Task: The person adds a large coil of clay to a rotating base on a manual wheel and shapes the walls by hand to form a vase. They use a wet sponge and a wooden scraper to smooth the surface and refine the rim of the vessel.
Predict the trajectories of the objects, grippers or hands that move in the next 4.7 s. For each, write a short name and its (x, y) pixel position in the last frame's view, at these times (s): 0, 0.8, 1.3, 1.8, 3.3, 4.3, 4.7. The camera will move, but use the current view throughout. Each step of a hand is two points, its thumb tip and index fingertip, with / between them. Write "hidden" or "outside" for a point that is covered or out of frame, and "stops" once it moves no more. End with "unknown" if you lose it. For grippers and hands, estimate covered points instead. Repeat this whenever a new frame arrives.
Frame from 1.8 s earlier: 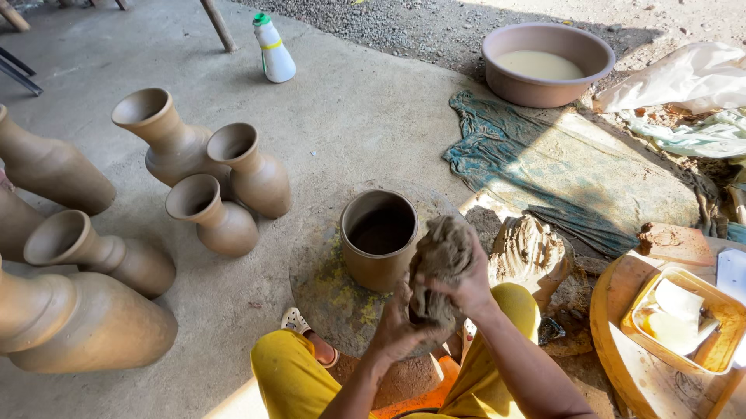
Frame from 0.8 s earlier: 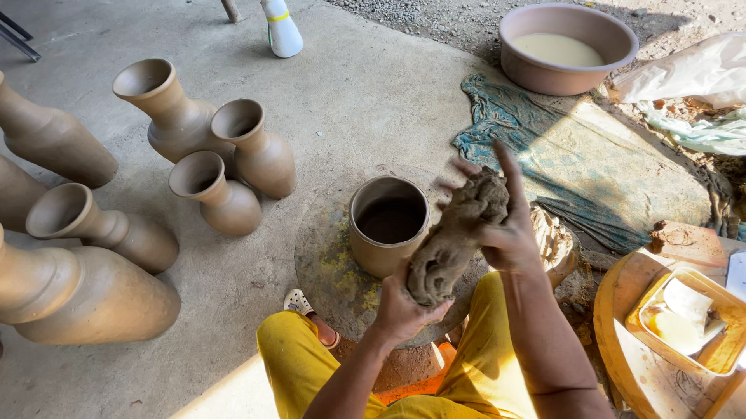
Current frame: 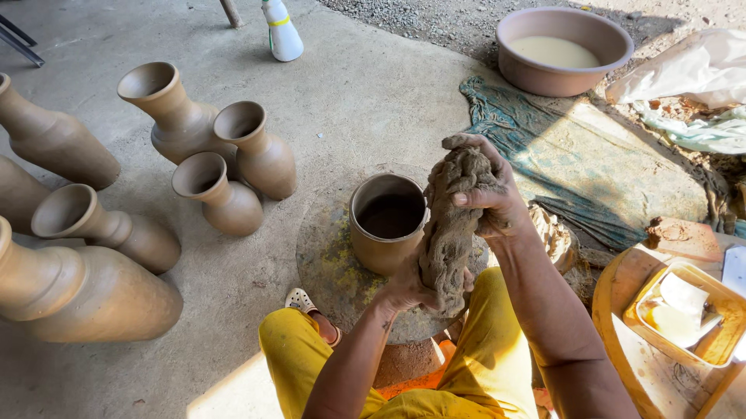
thick clay coil: (453, 230) (448, 231) (441, 248) (453, 233) (453, 250) (441, 250) (451, 253)
left hand: (443, 310)/(460, 233) (465, 320)/(411, 235) (450, 307)/(432, 217) (453, 313)/(439, 231) (444, 311)/(435, 226) (424, 288)/(372, 205) (429, 290)/(417, 186)
right hand: (456, 202)/(452, 142) (423, 209)/(447, 159) (434, 233)/(431, 189) (451, 199)/(460, 156) (448, 235)/(448, 195) (425, 243)/(429, 217) (438, 240)/(445, 212)

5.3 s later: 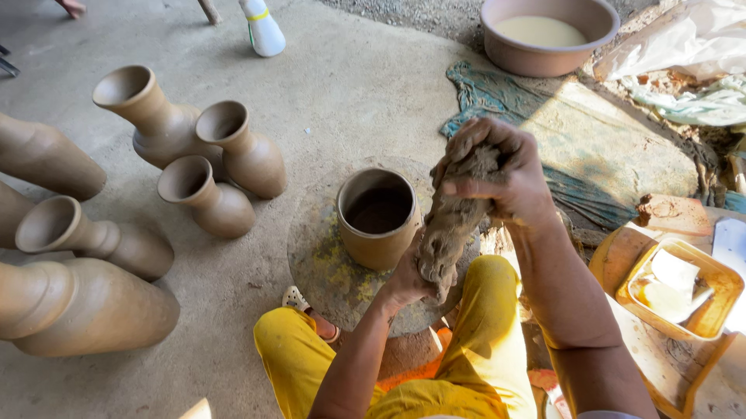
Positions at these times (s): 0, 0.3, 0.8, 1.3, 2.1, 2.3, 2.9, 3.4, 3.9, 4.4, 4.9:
thick clay coil: (455, 219) (484, 201) (463, 210) (461, 218) (460, 208) (456, 209) (454, 195) (458, 177) (454, 169) (449, 171) (444, 187)
left hand: (437, 295)/(442, 217) (433, 299)/(433, 224) (388, 257)/(394, 207) (387, 252)/(379, 232) (379, 247)/(377, 204) (377, 258)/(368, 190) (399, 266)/(402, 188) (409, 262)/(402, 186) (414, 249)/(399, 180) (421, 241)/(384, 176) (338, 279)/(308, 277)
right hand: (446, 188)/(462, 156) (506, 155)/(528, 130) (527, 174)/(547, 165) (534, 191)/(550, 179) (522, 169)/(536, 157) (517, 165)/(532, 153) (498, 146)/(511, 133) (490, 129)/(504, 115) (476, 119)/(491, 106) (478, 117)/(492, 105) (488, 130)/(503, 119)

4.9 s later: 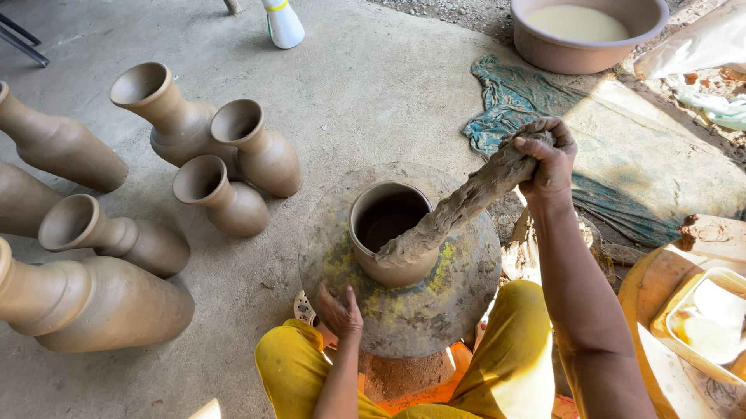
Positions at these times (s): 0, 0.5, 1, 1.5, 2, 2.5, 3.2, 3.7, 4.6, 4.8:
thick clay coil: (466, 200) (465, 206) (456, 206) (449, 209) (447, 205) (449, 204) (447, 198) (428, 223) (432, 221) (438, 221)
left hand: (351, 285)/(321, 280) (410, 276)/(421, 194) (412, 286)/(419, 196) (410, 274)/(412, 189) (415, 271)/(422, 186) (427, 272)/(425, 181) (437, 253)/(419, 173) (352, 251)/(317, 241) (410, 263)/(394, 186) (412, 264)/(423, 189)
right hand: (518, 139)/(536, 127) (501, 161)/(519, 149) (487, 156)/(505, 147) (481, 159)/(497, 151) (476, 159)/(491, 151) (478, 157)/(493, 150) (470, 149)/(485, 144) (477, 149)/(491, 144) (466, 182)/(480, 175) (460, 182)/(471, 179)

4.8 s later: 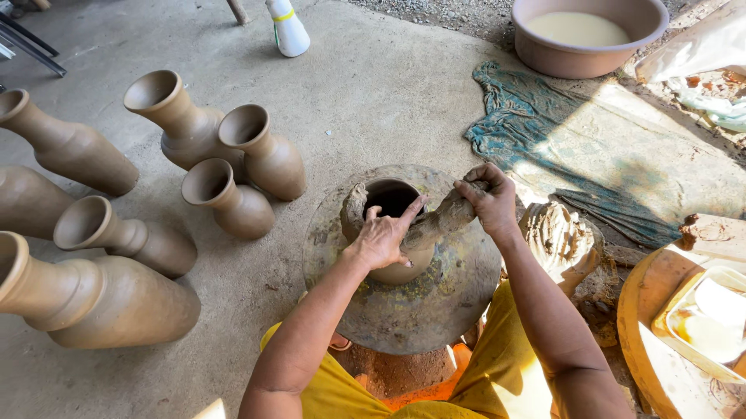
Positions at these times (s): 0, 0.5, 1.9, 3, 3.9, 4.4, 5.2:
thick clay coil: (436, 223) (430, 221) (429, 209) (424, 223) (431, 218) (426, 210) (420, 211)
left hand: (411, 267)/(421, 192) (406, 267)/(413, 198) (430, 265)/(409, 181) (419, 276)/(414, 187) (405, 240)/(419, 188) (411, 250)/(419, 194) (426, 268)/(414, 189)
right hand: (457, 185)/(468, 182) (441, 184)/(449, 185) (463, 222)/(488, 210) (433, 221)/(434, 197) (458, 240)/(481, 230) (437, 226)/(441, 212) (460, 225)/(484, 215)

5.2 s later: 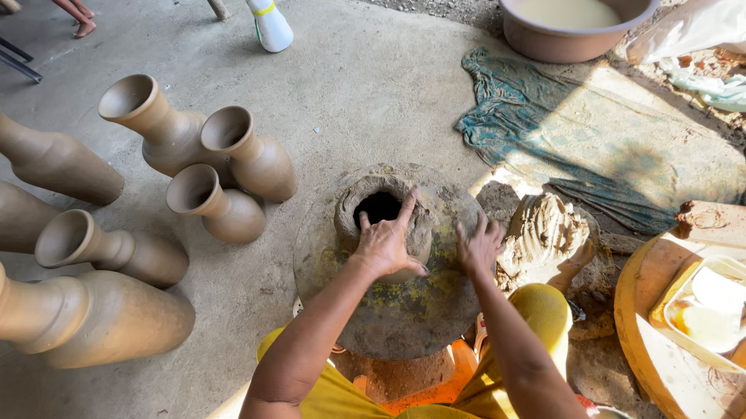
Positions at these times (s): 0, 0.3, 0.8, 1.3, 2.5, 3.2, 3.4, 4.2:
left hand: (423, 270)/(407, 189) (421, 264)/(407, 184) (417, 269)/(406, 182) (424, 271)/(409, 182) (435, 255)/(410, 165) (439, 204)/(408, 171) (416, 241)/(402, 190) (427, 208)/(400, 208)
right hand: (457, 221)/(481, 209) (453, 239)/(479, 225) (467, 234)/(502, 228) (467, 212)/(499, 200) (449, 246)/(482, 229) (445, 227)/(465, 205) (433, 208)/(431, 198) (404, 291)/(398, 270)

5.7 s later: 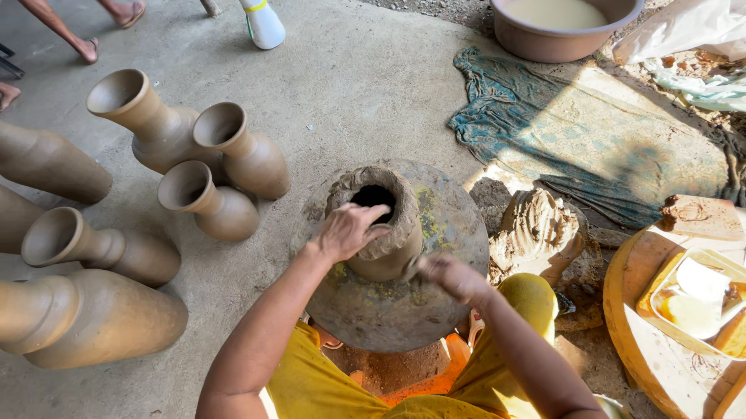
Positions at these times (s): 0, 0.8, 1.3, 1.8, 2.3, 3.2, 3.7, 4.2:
left hand: (395, 234)/(390, 209) (412, 217)/(392, 223) (380, 255)/(370, 221) (403, 241)/(377, 235) (422, 222)/(395, 230) (431, 205)/(398, 219) (344, 197)/(332, 179) (327, 258)/(314, 236)
right hand: (419, 265)/(411, 274) (414, 247)/(417, 241) (431, 246)/(425, 247) (431, 226)/(429, 214) (425, 258)/(431, 242) (395, 284)/(405, 253) (419, 304)/(422, 304) (681, 245)/(689, 209)

